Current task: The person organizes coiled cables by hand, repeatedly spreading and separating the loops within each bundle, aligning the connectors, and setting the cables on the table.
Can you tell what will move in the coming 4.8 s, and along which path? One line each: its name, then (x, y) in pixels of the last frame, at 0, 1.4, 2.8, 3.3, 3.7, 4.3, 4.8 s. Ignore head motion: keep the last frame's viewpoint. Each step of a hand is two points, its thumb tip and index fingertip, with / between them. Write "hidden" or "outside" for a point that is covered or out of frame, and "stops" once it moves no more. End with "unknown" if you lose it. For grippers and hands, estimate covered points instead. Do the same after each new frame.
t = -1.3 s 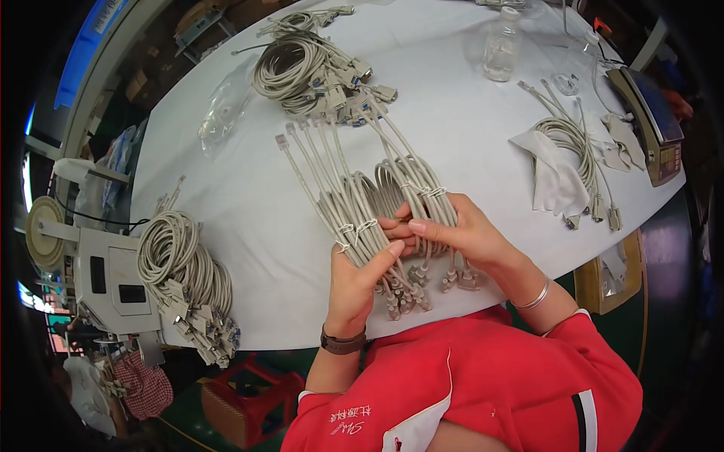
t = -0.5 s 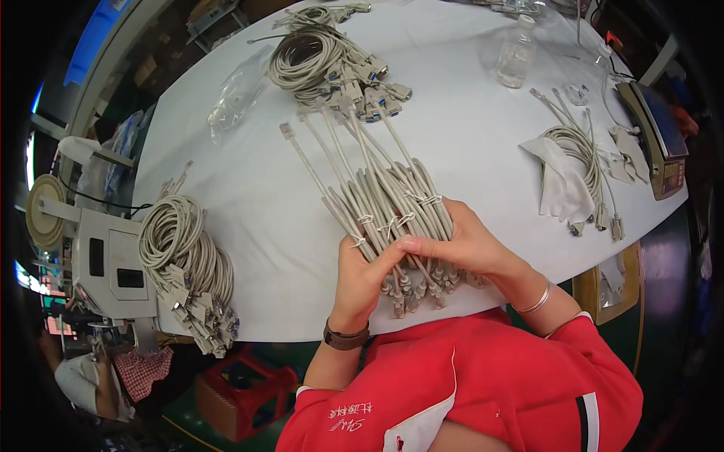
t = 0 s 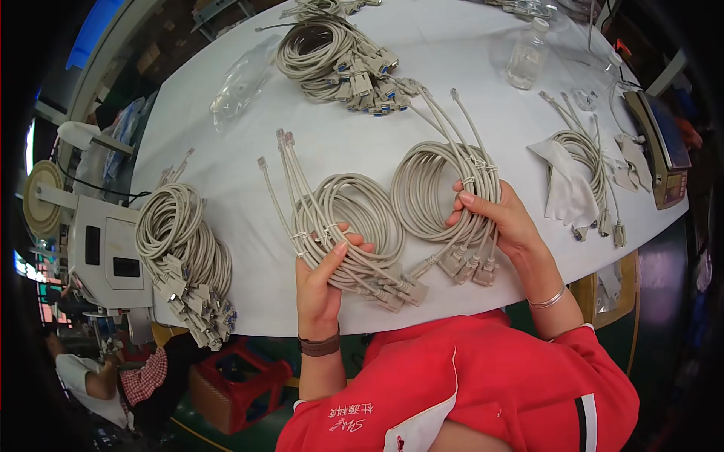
bundle of coiled grey cables: (390, 220) (408, 212) (401, 203) (386, 210) (344, 197) (341, 202) (328, 202)
left hand: (343, 246)/(341, 226) (307, 242)/(316, 228) (357, 230)/(360, 218) (394, 233)/(407, 190) (336, 195)/(341, 141) (361, 194)/(355, 153) (385, 203)/(360, 154)
right hand: (465, 194)/(457, 187) (458, 190)/(452, 185) (425, 223)/(423, 209) (406, 246)/(402, 233) (448, 208)/(449, 146) (385, 262)/(415, 179) (381, 255)/(406, 168)

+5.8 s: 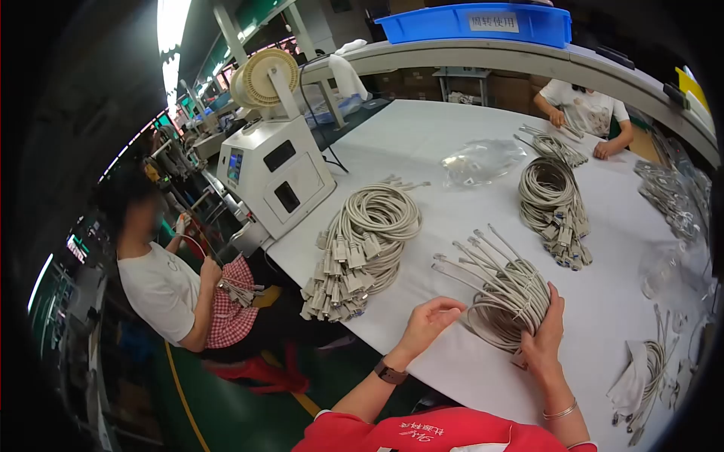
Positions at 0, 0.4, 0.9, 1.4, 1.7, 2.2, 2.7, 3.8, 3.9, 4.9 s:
bundle of coiled grey cables: (509, 303) (523, 304) (555, 311) (557, 313) (559, 331) (550, 349) (546, 355) (590, 323) (580, 326) (545, 306)
left hand: (460, 318)/(465, 306) (516, 301)/(516, 256) (498, 246)/(543, 241) (488, 244)/(531, 233) (511, 270)/(536, 235) (591, 285)/(598, 268) (581, 248)/(585, 259) (584, 379)/(604, 355) (577, 382)/(598, 356) (543, 269)/(555, 271)
right hand: (534, 329)/(551, 284) (545, 336)/(562, 292) (565, 344)/(587, 304) (559, 345)/(588, 305) (565, 345)/(580, 314) (548, 365)/(533, 352) (546, 361)/(539, 341) (580, 324)/(573, 319) (568, 331)/(560, 330) (547, 394)/(557, 369)

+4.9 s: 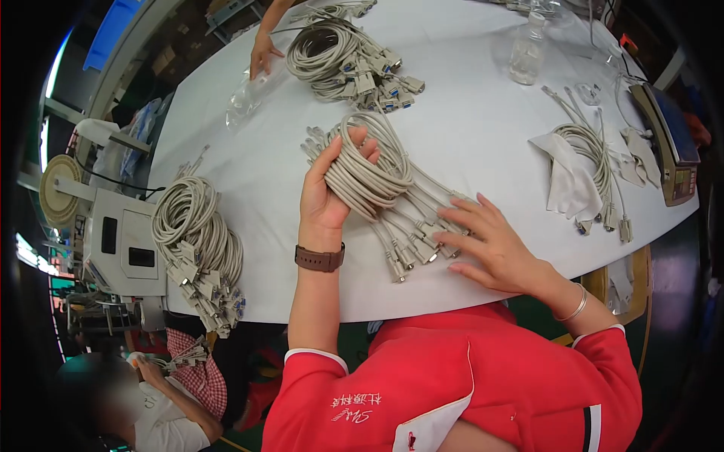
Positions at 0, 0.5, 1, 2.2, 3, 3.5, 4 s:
bundle of coiled grey cables: (371, 175) (372, 175) (373, 180) (346, 192) (388, 178) (402, 195) (404, 202)
left hand: (333, 141)/(355, 130) (372, 164)/(372, 142) (381, 177)/(389, 158) (354, 220)/(364, 204) (411, 182)/(419, 156) (412, 187)/(419, 169) (420, 214)/(424, 195)
right hand: (456, 263)/(444, 231) (454, 236)/(446, 203) (456, 257)/(446, 223) (376, 116)/(358, 101) (441, 204)/(432, 169) (442, 262)/(442, 237) (454, 216)/(442, 195)

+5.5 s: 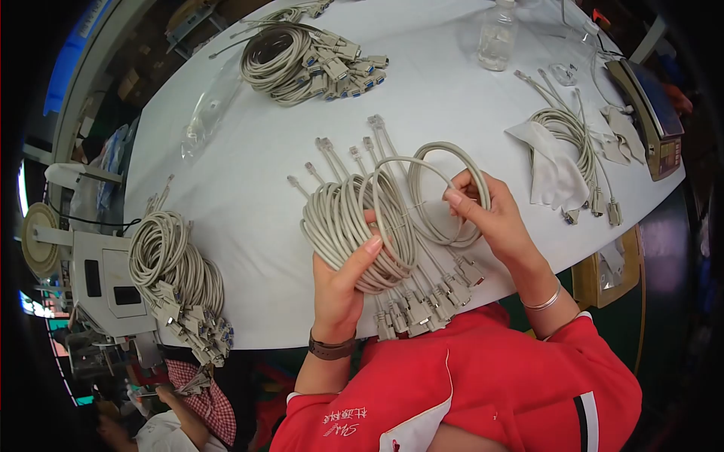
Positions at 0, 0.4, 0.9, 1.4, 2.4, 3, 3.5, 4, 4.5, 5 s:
bundle of coiled grey cables: (376, 226) (367, 231) (365, 228) (377, 224) (391, 218) (385, 223) (378, 229) (378, 228) (381, 234) (370, 229)
left hand: (374, 241)/(366, 210) (362, 248)/(361, 216) (354, 241)/(356, 212) (382, 242)/(386, 214) (400, 236)/(397, 216) (386, 232)/(380, 217) (331, 250)/(338, 239) (345, 248)/(350, 238) (335, 264)/(334, 247) (315, 245)/(325, 225)
right hand: (446, 201)/(446, 200) (457, 204)/(451, 202) (468, 177)/(454, 189) (438, 212)/(421, 201) (430, 233)/(406, 211) (427, 235)/(411, 219) (475, 196)/(465, 193) (450, 201)/(439, 202) (471, 200)/(462, 201) (457, 197)/(453, 197)

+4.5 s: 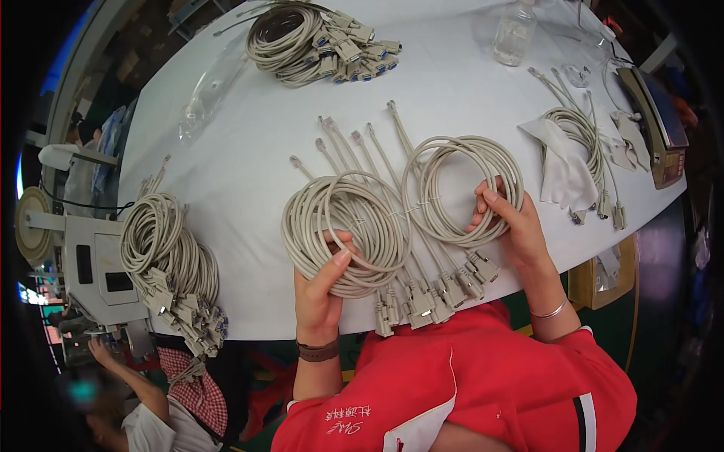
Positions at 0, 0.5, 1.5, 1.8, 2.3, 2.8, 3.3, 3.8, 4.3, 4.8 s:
bundle of coiled grey cables: (394, 224) (384, 218) (377, 219) (387, 217) (397, 212) (392, 211) stops
left hand: (344, 254)/(342, 236) (324, 233)/(334, 211) (361, 232)/(367, 214) (316, 226)/(334, 203) (324, 232)/(331, 215) (342, 222)/(346, 210) (313, 222)/(329, 205) (339, 230)/(342, 210) (350, 223)/(353, 202) (289, 235)/(304, 220)
right hand: (487, 193)/(477, 194) (475, 189)/(470, 189) (411, 232)/(407, 221) (462, 193)/(449, 178) (472, 191)/(457, 176) (447, 195)/(434, 194) (463, 186)/(447, 185) (447, 195)/(439, 184) (408, 240)/(399, 215) (451, 201)/(438, 190)

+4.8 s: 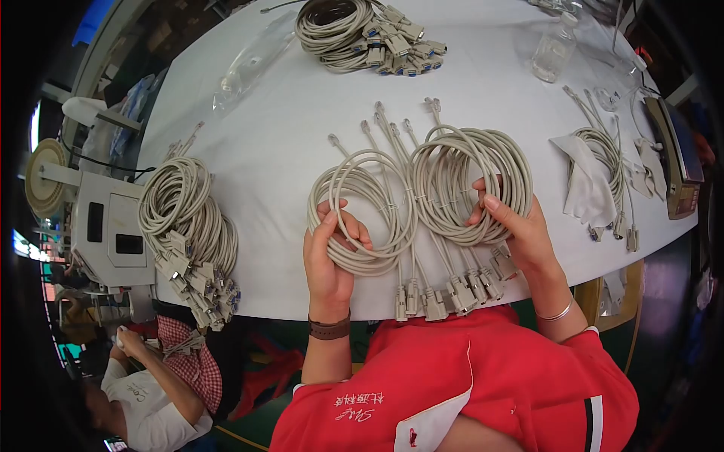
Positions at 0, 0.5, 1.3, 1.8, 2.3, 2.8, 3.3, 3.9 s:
bundle of coiled grey cables: (430, 201) (442, 198) (438, 196) (435, 205) (422, 209) (445, 163) (476, 148) (473, 134)
left hand: (328, 212)/(344, 199) (336, 214)/(350, 206) (347, 201)/(377, 194) (312, 213)/(342, 214) (404, 193)/(410, 195) (472, 236)/(480, 207) (468, 258)/(481, 228) (458, 212)/(470, 194)
right hand: (490, 197)/(477, 187) (501, 189)/(490, 185) (454, 215)/(448, 197) (473, 224)/(469, 211) (413, 256)/(409, 229) (439, 126)/(414, 113) (492, 72)/(473, 65) (487, 66)/(461, 60)

